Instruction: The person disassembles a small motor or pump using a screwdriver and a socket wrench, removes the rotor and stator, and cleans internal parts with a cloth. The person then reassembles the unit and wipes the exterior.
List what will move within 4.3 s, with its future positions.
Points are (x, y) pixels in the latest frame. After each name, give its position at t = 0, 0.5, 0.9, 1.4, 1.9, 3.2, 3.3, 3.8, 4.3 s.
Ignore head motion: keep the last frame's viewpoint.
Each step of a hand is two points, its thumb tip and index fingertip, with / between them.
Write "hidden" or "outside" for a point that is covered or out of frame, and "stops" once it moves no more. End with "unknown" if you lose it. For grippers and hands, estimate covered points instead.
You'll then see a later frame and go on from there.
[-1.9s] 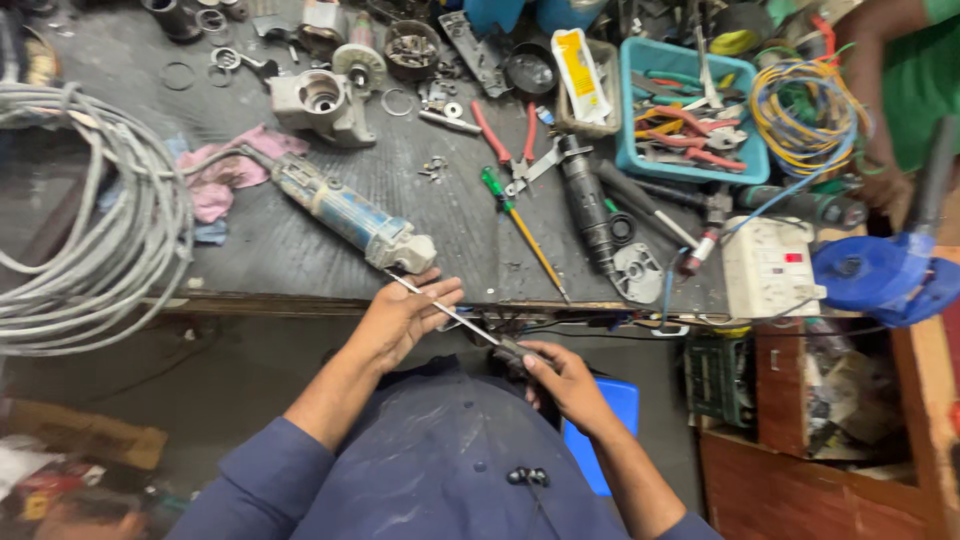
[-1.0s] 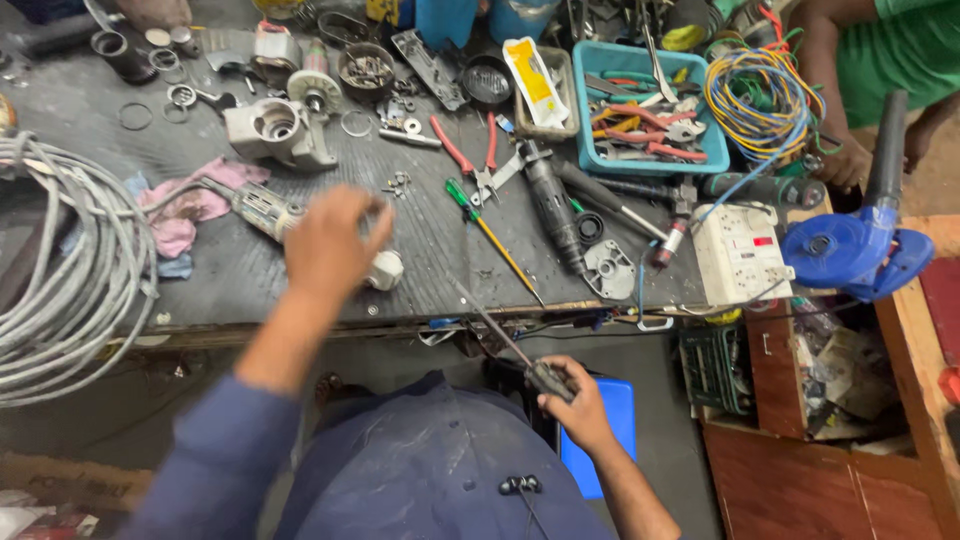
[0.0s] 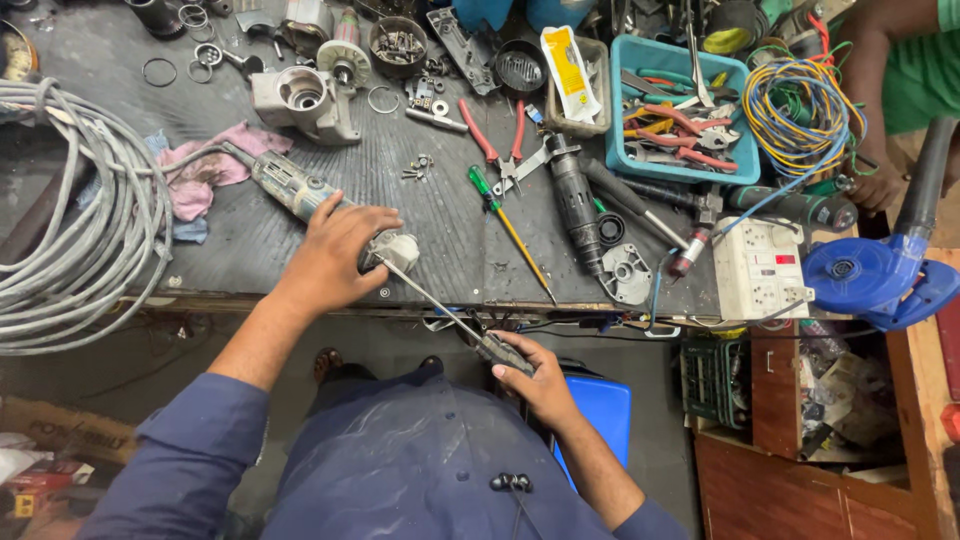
long screwdriver with dark taped handle: (465, 327) (466, 326) (466, 329) (466, 329) (449, 330) (475, 322) (473, 324) (489, 323) (480, 314)
silver grinder gear head: (396, 251) (397, 251) (398, 251) (397, 251) (370, 255) (397, 260) (395, 260) (382, 256) (383, 256)
left hand: (383, 270)/(394, 225) (383, 262)/(387, 206) (381, 264)/(384, 203) (384, 270)/(391, 203) (371, 280)/(410, 242) (405, 267)/(406, 253) (411, 267)/(407, 251) (398, 272)/(419, 260) (392, 273)/(394, 258)
right hand: (496, 372)/(489, 337) (495, 372)/(490, 337) (493, 374)/(491, 337) (494, 373)/(487, 339) (479, 350)/(464, 364) (506, 370)/(519, 333) (506, 359)/(509, 335) (508, 370)/(523, 330) (515, 361)/(517, 328)

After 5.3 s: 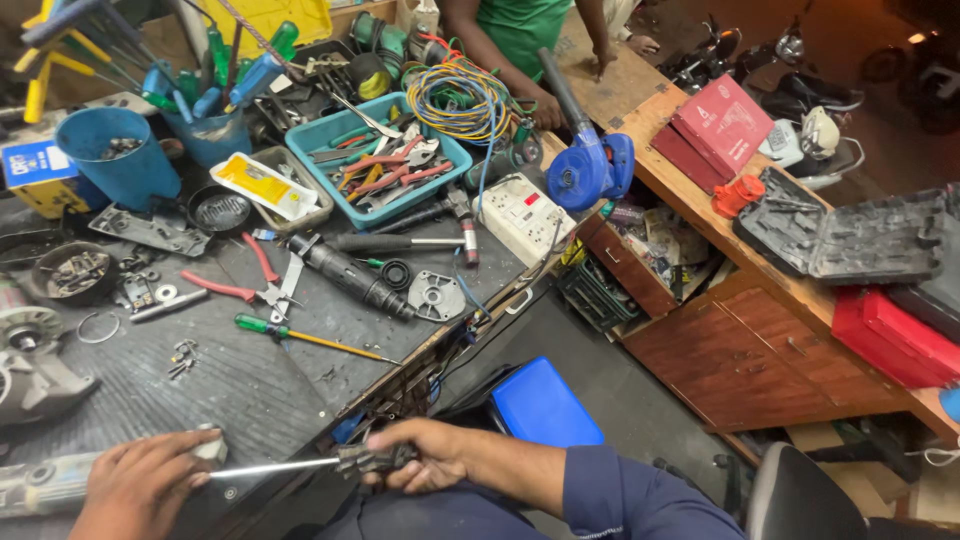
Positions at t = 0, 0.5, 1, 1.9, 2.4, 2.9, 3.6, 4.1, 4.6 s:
long screwdriver with dark taped handle: (324, 462) (315, 458) (313, 451) (314, 454) (327, 457) (348, 454) (320, 420) (330, 481) (331, 481)
blue angle grinder motor body: (72, 482) (63, 478) (55, 493) (55, 493) (55, 493) (55, 493) (55, 493) (18, 505) (30, 504)
silver grinder gear head: (210, 449) (207, 448) (188, 461) (188, 461) (188, 461) (188, 461) (188, 461) (173, 474) (190, 470)
left hand: (216, 469)/(210, 454) (215, 467)/(208, 455) (185, 452)/(170, 463) (230, 453)/(252, 443) (208, 493)/(211, 494) (145, 528)/(158, 495) (167, 380)/(155, 372) (129, 535)/(135, 453) (174, 485)/(158, 463)
right hand: (371, 467)/(351, 453) (367, 457)/(350, 421) (380, 461)/(345, 436) (382, 459)/(359, 446) (379, 459)/(368, 435) (404, 460)/(379, 434) (337, 463)/(342, 427) (368, 511)/(360, 475) (373, 502)/(360, 470)

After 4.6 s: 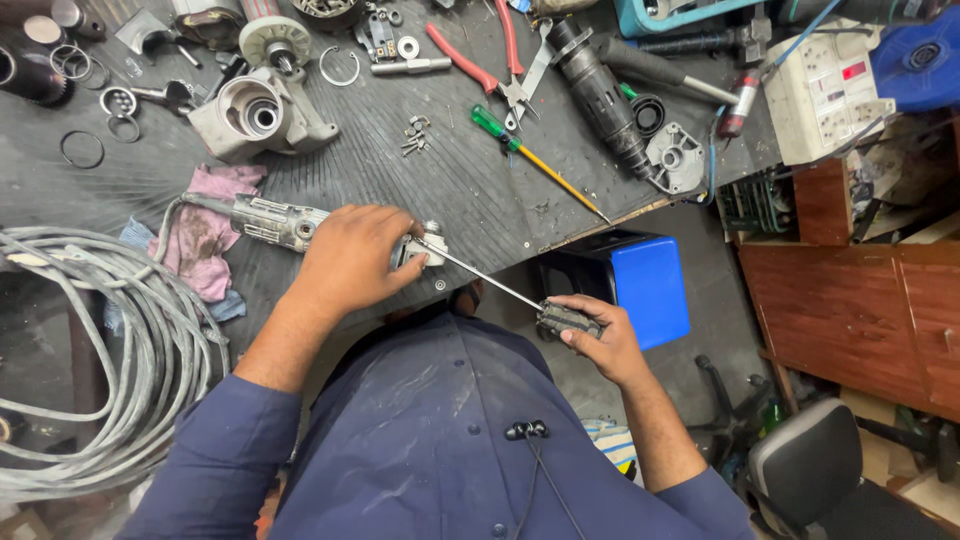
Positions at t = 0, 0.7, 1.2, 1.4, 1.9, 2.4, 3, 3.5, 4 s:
long screwdriver with dark taped handle: (525, 300) (527, 291) (553, 214) (518, 199) (439, 209) (425, 209) (526, 165) (350, 178) (327, 130)
silver grinder gear head: (427, 249) (430, 247) (425, 248) (428, 249) (424, 246) (430, 250) (483, 212) (485, 211) (544, 264)
left hand: (423, 261)/(411, 235) (425, 258)/(412, 235) (386, 280)/(398, 227) (386, 272)/(395, 229) (386, 277)/(396, 218) (387, 279)/(393, 221) (434, 281)/(427, 236) (344, 222)/(332, 165) (443, 237)/(440, 192)
right hand: (562, 335)/(552, 302) (567, 317)/(551, 290) (581, 264)/(577, 221) (546, 251)/(543, 211) (449, 265)/(472, 206) (440, 269)/(460, 200) (510, 226)/(554, 176) (460, 235)/(508, 177) (587, 236)/(528, 236)

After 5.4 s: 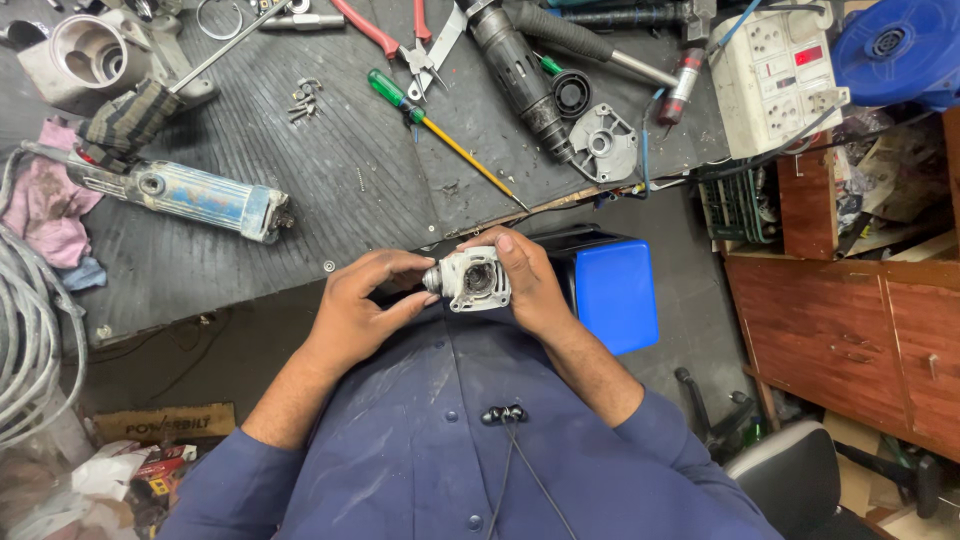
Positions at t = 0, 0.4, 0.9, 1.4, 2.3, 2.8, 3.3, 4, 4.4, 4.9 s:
long screwdriver with dark taped handle: (182, 83) (182, 83) (182, 83) (182, 83) (182, 83) (189, 74) (394, 242) (423, 249) (421, 246) (413, 237)
blue angle grinder motor body: (192, 195) (192, 195) (192, 195) (192, 195) (192, 195) (192, 195) (192, 195) (183, 185) (182, 186) (160, 180)
silver grinder gear head: (474, 279) (478, 278) (456, 280) (432, 262) (410, 167) (411, 150) stops
left hand: (431, 299)/(426, 263) (432, 302)/(426, 268) (411, 327)/(395, 250) (387, 294)/(385, 266) (190, 240)/(178, 198) (169, 148)/(137, 90) (254, 226)/(229, 186) (296, 215)/(290, 197) (292, 216)/(286, 196) (235, 163)/(245, 147)
right hand: (506, 236)/(465, 251) (510, 237)/(469, 252) (476, 235)/(445, 255) (456, 219)/(426, 239) (417, 183)/(454, 145) (425, 184)/(456, 153) (365, 302)/(376, 274) (461, 286)/(452, 246) (461, 282)/(448, 243) (447, 259)/(449, 227)

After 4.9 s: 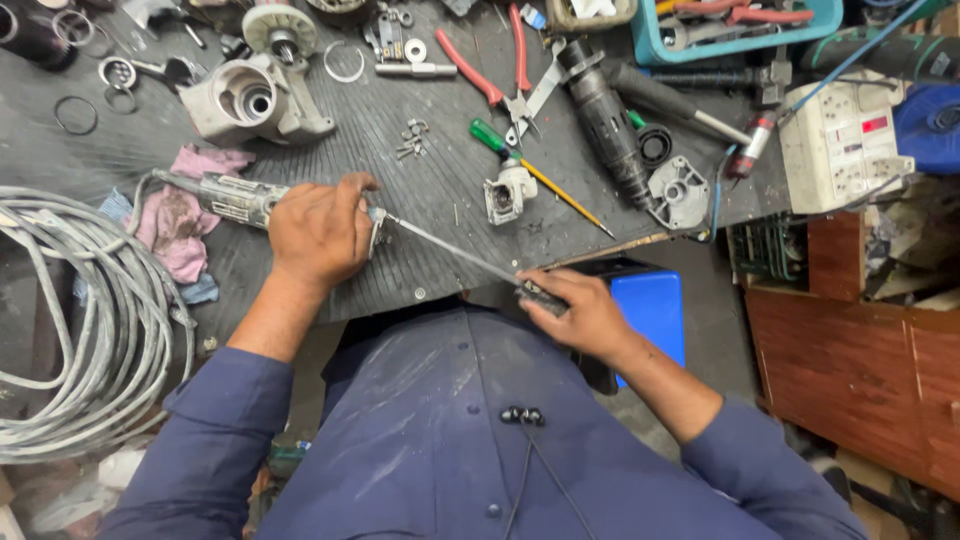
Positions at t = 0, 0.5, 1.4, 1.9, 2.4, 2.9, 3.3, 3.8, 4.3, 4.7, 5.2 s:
long screwdriver with dark taped handle: (498, 272) (514, 263) (511, 267) (511, 276) (514, 262) (511, 266) (525, 248) (511, 247) (513, 254) (508, 262) (495, 255)
left hand: (361, 202)/(372, 188) (400, 231)/(388, 224) (391, 233)/(383, 224) (393, 236)/(389, 223) (398, 229)/(386, 223) (397, 227)/(386, 220) (396, 224)/(386, 219) (391, 211)/(390, 175) (417, 235)/(408, 228) (415, 233)/(406, 223) (400, 214)/(409, 187)
right hand: (531, 295)/(533, 265) (552, 274)/(550, 249) (582, 261)/(543, 273) (564, 305)/(553, 268) (564, 288)/(574, 242) (561, 279)/(543, 277) (571, 277)/(592, 236) (568, 286)/(565, 253) (557, 291)/(560, 252) (534, 297)/(542, 264) (510, 263)/(509, 277)

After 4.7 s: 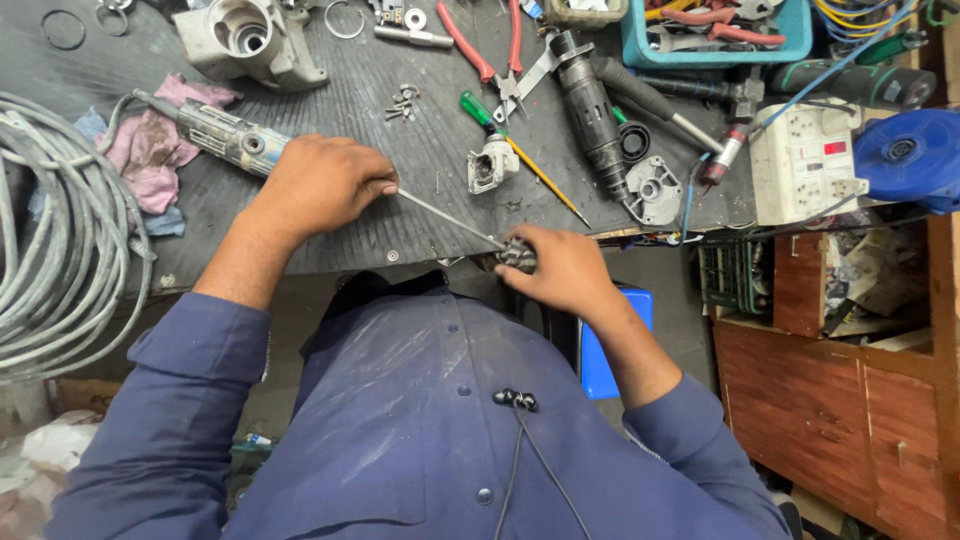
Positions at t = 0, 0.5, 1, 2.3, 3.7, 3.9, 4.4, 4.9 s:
long screwdriver with dark taped handle: (483, 237) (471, 229) (473, 213) (560, 139) (471, 98) stops
blue angle grinder motor body: (273, 153) (267, 154) (267, 150) (292, 170) (260, 201) stops
left hand: (392, 190)/(385, 180) (378, 159)/(390, 136) (373, 191)/(375, 165) (387, 136)/(369, 99) (300, 260)/(320, 185) stops
right hand: (504, 273)/(516, 241) (484, 235)/(482, 252) (482, 230)/(483, 208) (546, 168)/(553, 153) (334, 252)/(325, 214) (347, 253)/(336, 217) (341, 242)/(335, 213) (337, 260)/(332, 201)

